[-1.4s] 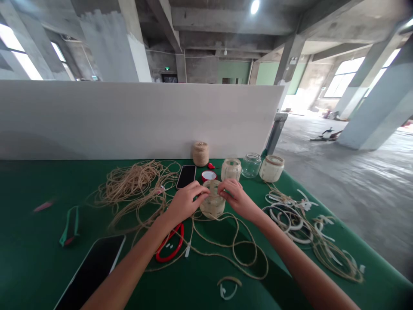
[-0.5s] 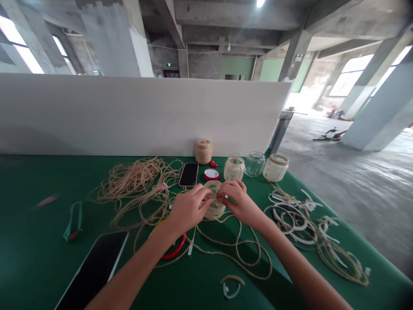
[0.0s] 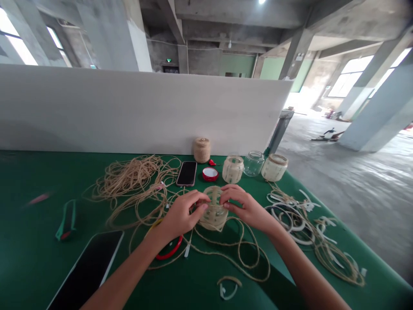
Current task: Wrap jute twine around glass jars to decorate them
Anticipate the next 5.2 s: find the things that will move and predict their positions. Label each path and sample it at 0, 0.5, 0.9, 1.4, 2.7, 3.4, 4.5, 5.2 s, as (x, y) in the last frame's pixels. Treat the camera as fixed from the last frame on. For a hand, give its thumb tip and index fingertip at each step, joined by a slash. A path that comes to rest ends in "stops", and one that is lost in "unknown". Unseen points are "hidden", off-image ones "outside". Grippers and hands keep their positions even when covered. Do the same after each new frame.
left hand: (206, 204)/(210, 204) (208, 210)/(211, 209) (207, 205)/(212, 204) (211, 206)/(213, 209) (206, 206)/(211, 201) (211, 207)/(213, 210) (209, 203)/(211, 206) (206, 205)/(211, 195)

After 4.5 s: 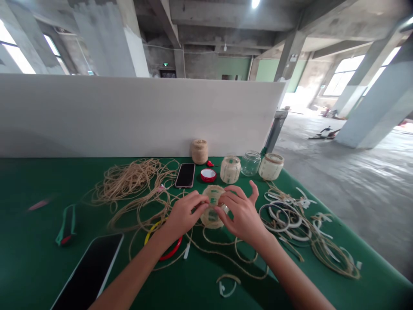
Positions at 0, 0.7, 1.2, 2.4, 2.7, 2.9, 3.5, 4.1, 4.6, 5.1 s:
left hand: (207, 203)/(209, 206) (204, 205)/(208, 195) (206, 203)/(208, 205) (204, 200)/(205, 198) (203, 199)/(205, 198) (202, 198)/(205, 198) (207, 200)/(208, 194) (208, 204)/(210, 204) (207, 203)/(208, 196) (203, 202)/(207, 201)
right hand: (219, 206)/(219, 206) (224, 204)/(219, 209) (220, 206)/(220, 208) (226, 207)/(221, 211) (217, 205)/(218, 206) (210, 202)/(211, 204) (221, 202)/(215, 206) (215, 203)/(217, 206) (220, 200)/(216, 205) (220, 201)/(216, 205)

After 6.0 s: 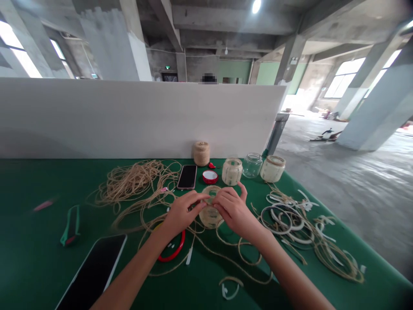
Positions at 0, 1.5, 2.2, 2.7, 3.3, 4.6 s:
right hand: (219, 203)/(215, 208) (224, 203)/(218, 209) (211, 206)/(211, 203) (210, 203)/(210, 209) (224, 205)/(217, 211) (227, 206)/(221, 215)

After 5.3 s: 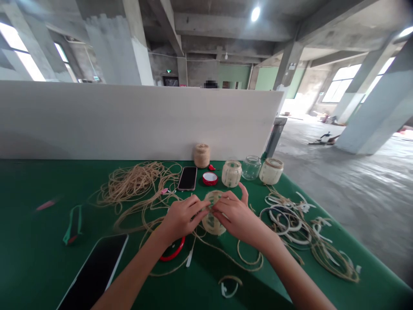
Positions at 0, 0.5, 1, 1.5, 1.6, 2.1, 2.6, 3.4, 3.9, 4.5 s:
long strand of jute twine: (232, 250) (232, 249) (232, 250) (232, 249) (231, 247) (229, 245) (228, 246) (225, 246) (225, 246) (219, 243)
left hand: (205, 212)/(210, 203) (205, 210)/(208, 200) (209, 207)/(212, 207) (207, 209)/(210, 198) (205, 209)/(207, 197) (203, 204)/(208, 201) (206, 210)/(208, 207) (204, 205)/(208, 201) (205, 207)/(207, 200) (203, 212)/(205, 202)
right hand: (218, 211)/(216, 216) (218, 211)/(215, 216) (222, 210)/(219, 216) (223, 208)/(218, 217) (223, 207)/(218, 216) (222, 208)/(216, 212) (217, 208)/(216, 213) (227, 207)/(220, 215) (214, 209)/(213, 214) (223, 209)/(217, 214)

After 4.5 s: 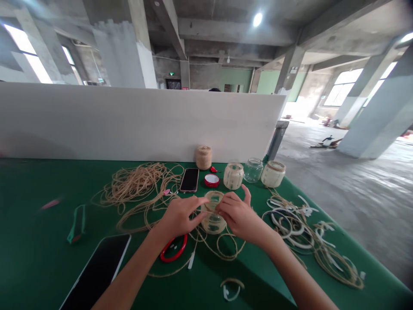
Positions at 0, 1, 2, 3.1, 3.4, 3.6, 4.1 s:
left hand: (206, 214)/(208, 203) (206, 209)/(210, 204) (202, 212)/(206, 201) (202, 210)/(205, 209) (207, 212)/(210, 213) (205, 213)/(207, 202) (202, 210)/(205, 203)
right hand: (226, 211)/(220, 216) (224, 210)/(218, 218) (224, 209)/(217, 216) (219, 212)/(217, 216) (215, 211)/(215, 216) (218, 210)/(216, 218) (225, 210)/(217, 218)

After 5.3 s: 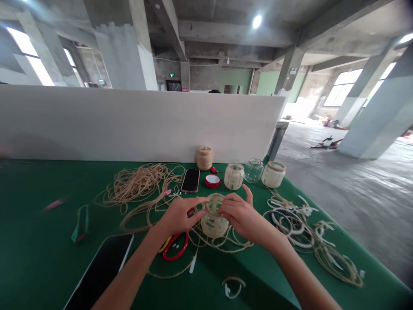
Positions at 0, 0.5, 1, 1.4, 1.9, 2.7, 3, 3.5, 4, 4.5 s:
left hand: (204, 212)/(208, 201) (205, 214)/(209, 207) (204, 215)/(202, 220) (204, 211)/(204, 209) (205, 217)/(210, 203) (208, 220)/(205, 226) (205, 216)/(203, 223) (206, 214)/(206, 210) (209, 215)/(212, 217) (215, 217)/(215, 212)

